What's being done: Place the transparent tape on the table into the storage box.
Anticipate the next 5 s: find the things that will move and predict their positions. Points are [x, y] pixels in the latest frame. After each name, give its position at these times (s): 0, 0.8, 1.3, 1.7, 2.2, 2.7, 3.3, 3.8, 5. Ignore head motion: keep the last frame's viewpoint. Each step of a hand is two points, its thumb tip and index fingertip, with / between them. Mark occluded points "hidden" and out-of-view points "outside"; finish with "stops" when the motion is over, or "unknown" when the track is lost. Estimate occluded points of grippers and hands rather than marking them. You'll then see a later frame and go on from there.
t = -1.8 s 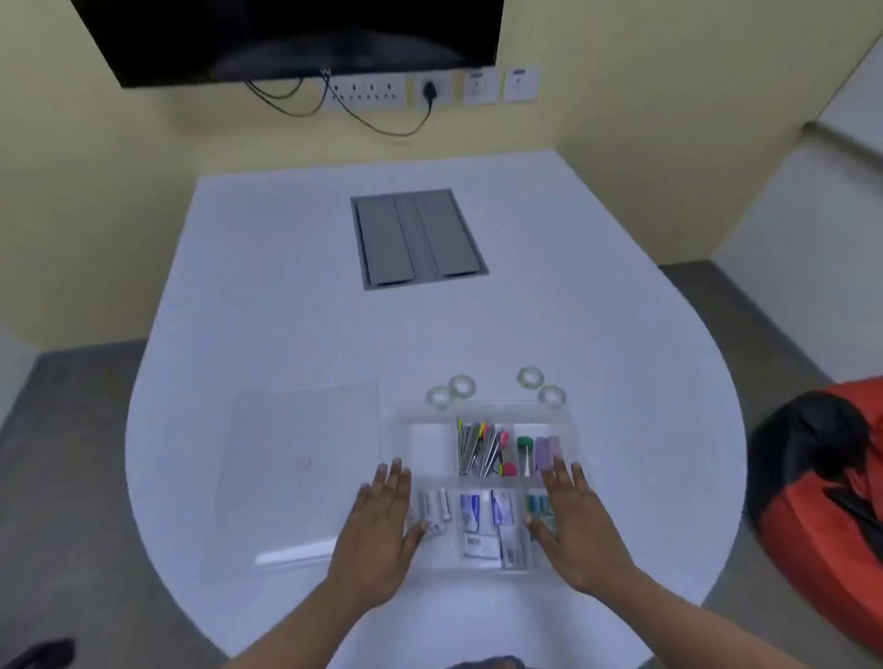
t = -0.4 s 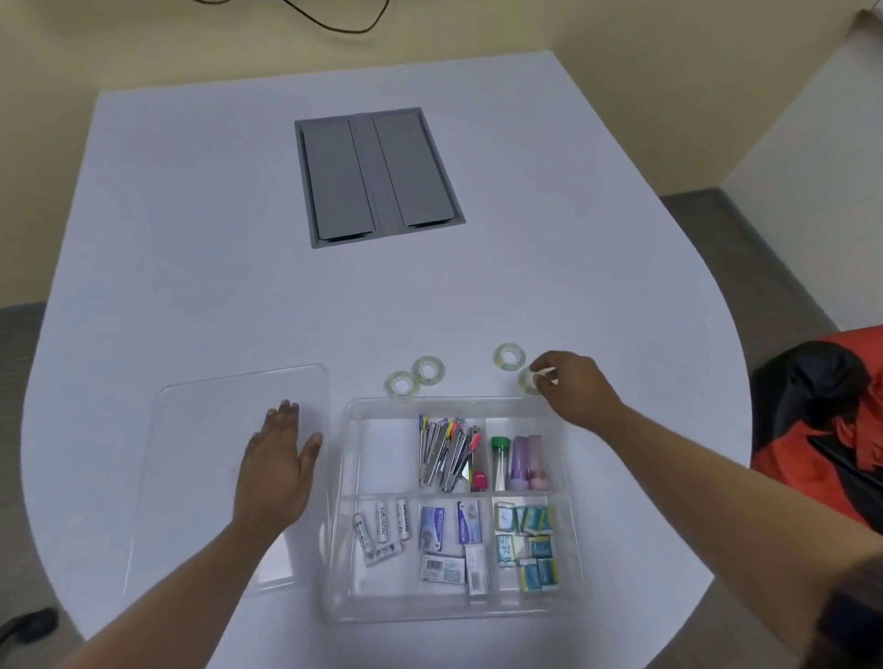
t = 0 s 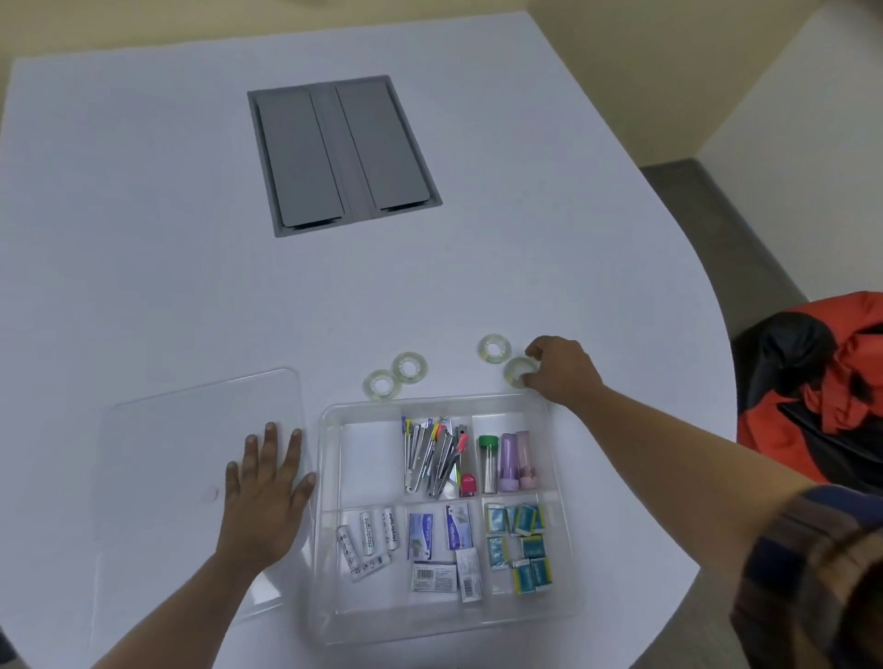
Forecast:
transparent tape roll: [520, 371] [388, 434] [373, 478] stops
transparent tape roll: [494, 348] [494, 348] [494, 348] [494, 348] [492, 344] [485, 337] [376, 431] [374, 442] [376, 439]
left hand: [311, 474]/[289, 435] [306, 474]/[287, 432] [305, 474]/[288, 432] [307, 474]/[288, 431] [306, 474]/[289, 432] [306, 474]/[291, 433] [307, 475]/[289, 433] [307, 474]/[290, 432] [384, 373]/[356, 349]
right hand: [521, 380]/[530, 357] [394, 457]/[388, 440] [399, 472]/[388, 473] [371, 481]/[372, 469] [479, 346]/[487, 320] [473, 349]/[483, 319] [377, 452]/[376, 439] [412, 453]/[395, 458] [425, 427]/[439, 397]

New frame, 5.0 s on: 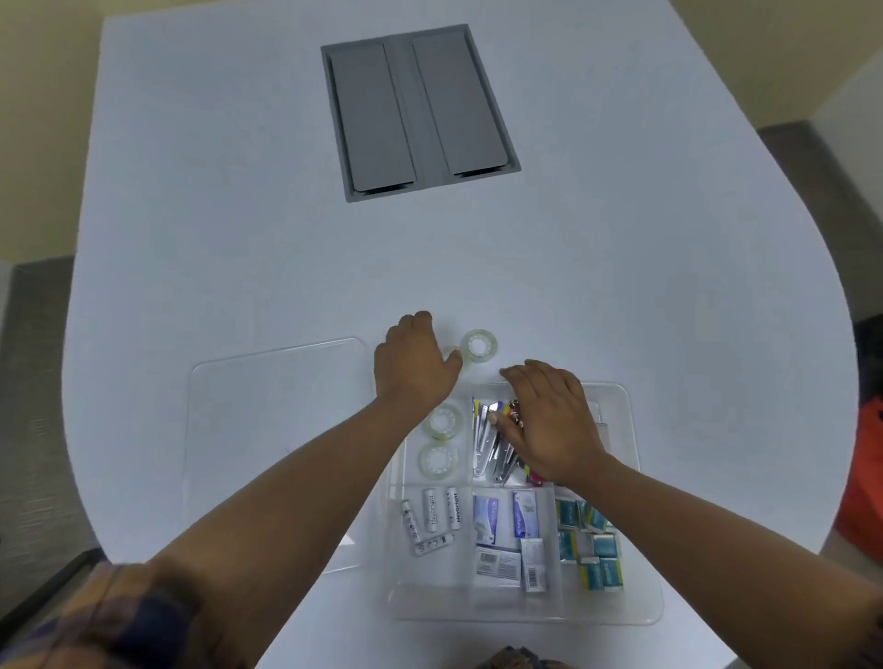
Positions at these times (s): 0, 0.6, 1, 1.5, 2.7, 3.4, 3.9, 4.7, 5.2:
transparent tape roll: [450, 356] [445, 375] [442, 390] hidden hidden [447, 459] stops
transparent tape roll: [479, 345] [479, 345] [479, 345] [479, 345] [479, 345] [485, 342] [489, 347] [428, 386] [439, 416]
left hand: [455, 351]/[427, 323] [462, 361]/[450, 343] [462, 405]/[447, 367] [456, 454]/[429, 427] [461, 453]/[449, 436] [470, 348]/[475, 334] [470, 350]/[484, 340] [429, 413]/[428, 397] [441, 430]/[437, 415]
right hand: [496, 410]/[510, 380] [493, 411]/[507, 371] [503, 447]/[526, 385] [507, 447]/[526, 385] [510, 448]/[522, 395] [510, 449]/[523, 391] [510, 449]/[522, 391] [510, 450]/[518, 397] [511, 448]/[516, 404]

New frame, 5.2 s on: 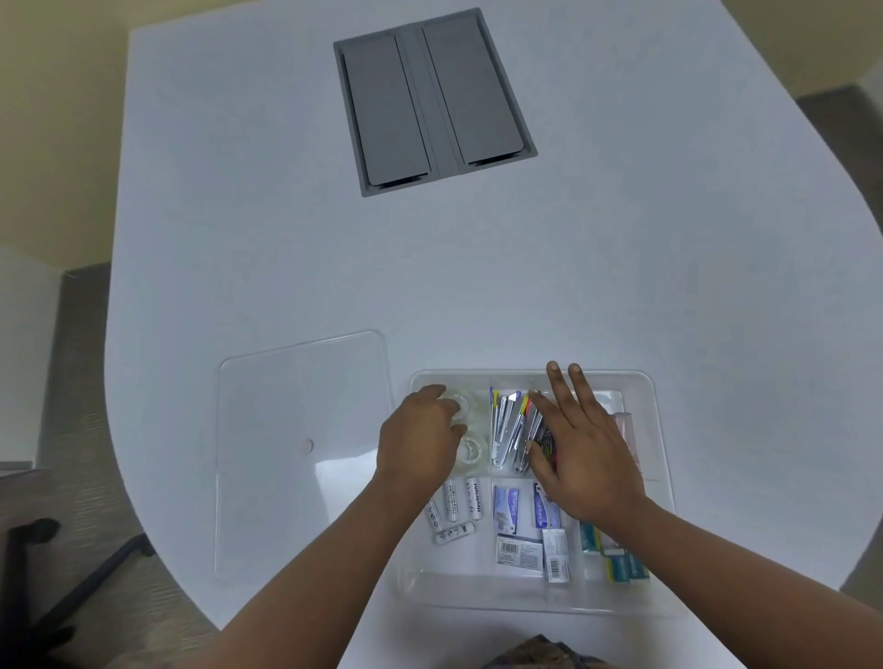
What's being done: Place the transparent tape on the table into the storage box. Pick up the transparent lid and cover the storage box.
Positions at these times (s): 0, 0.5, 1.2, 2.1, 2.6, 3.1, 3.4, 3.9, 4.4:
transparent tape roll: [458, 407] [466, 406] [469, 406] [456, 430] stops
transparent plastic lid: [306, 448] [306, 448] [306, 448] [306, 448] [312, 443] [307, 438] [292, 403] [250, 376] [431, 364]
left hand: [460, 420]/[456, 406] [466, 413]/[465, 404] [467, 440]/[461, 397] [347, 523]/[343, 507] [326, 577]/[335, 580] [314, 598]/[327, 594] [276, 541]/[292, 519] [5, 418]/[13, 403] [98, 421]/[92, 415]
right hand: [531, 438]/[535, 394] [531, 438]/[535, 395] [530, 437]/[534, 395] [524, 527]/[530, 448] [518, 555]/[539, 467] [521, 563]/[552, 471] [526, 561]/[539, 468] [534, 538]/[536, 459] [616, 428]/[603, 381]

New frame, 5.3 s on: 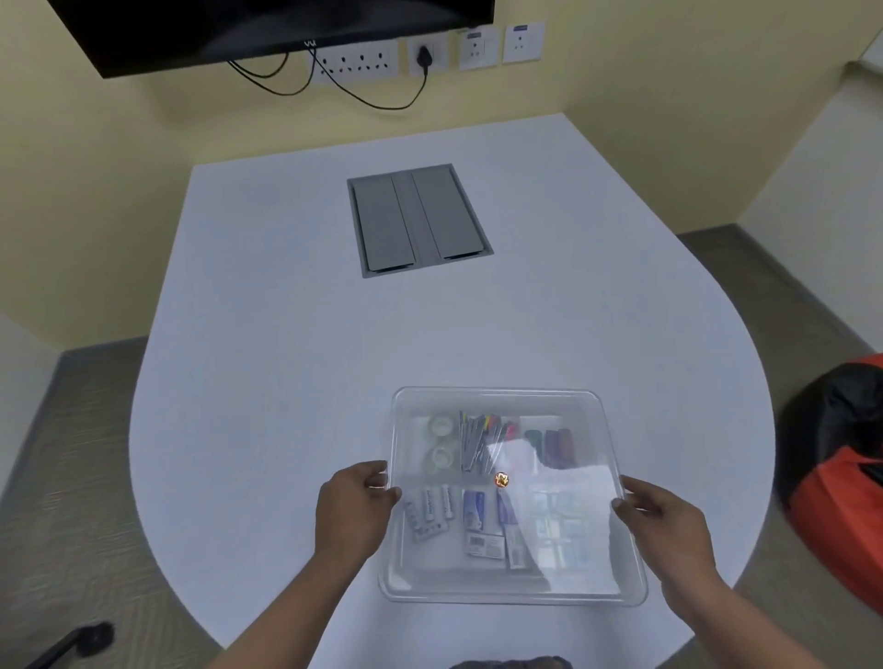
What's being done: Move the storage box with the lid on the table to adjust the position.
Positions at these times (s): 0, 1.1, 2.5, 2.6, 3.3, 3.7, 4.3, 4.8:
transparent plastic lid: [502, 483] [477, 491] stops
clear compartment storage box: [505, 494] [505, 494] [475, 497] stops
left hand: [398, 489]/[388, 462] [373, 499]/[384, 496] [382, 412]/[379, 435] [382, 412]/[379, 434] [385, 558]/[386, 548] [378, 586]/[382, 559] [401, 533]/[376, 424] [374, 542]/[385, 418]
right hand: [615, 503]/[619, 480] [584, 493]/[598, 529] [571, 420]/[574, 450] [571, 419]/[573, 449] [582, 537]/[578, 557] [576, 575]/[572, 566] [539, 512]/[564, 427] [538, 521]/[552, 413]

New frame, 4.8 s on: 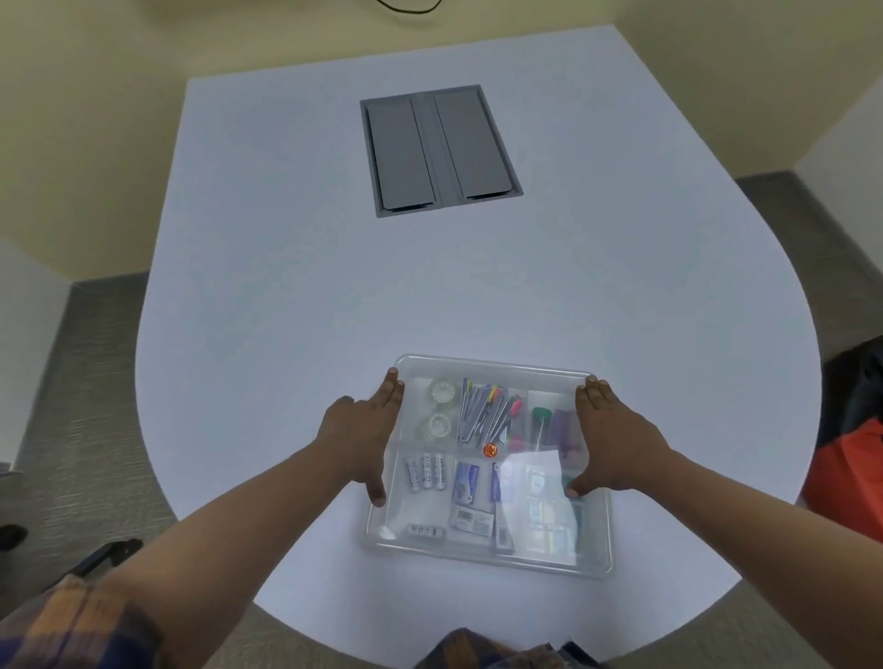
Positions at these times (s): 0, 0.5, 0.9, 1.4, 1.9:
left hand: [385, 503]/[399, 375] [407, 377]/[395, 353] [406, 353]/[394, 374] [406, 355]/[401, 378] [456, 467]/[432, 413]
right hand: [558, 491]/[580, 378] [552, 434]/[581, 382] [585, 378]/[596, 408] [595, 376]/[594, 412] [528, 483]/[559, 434]

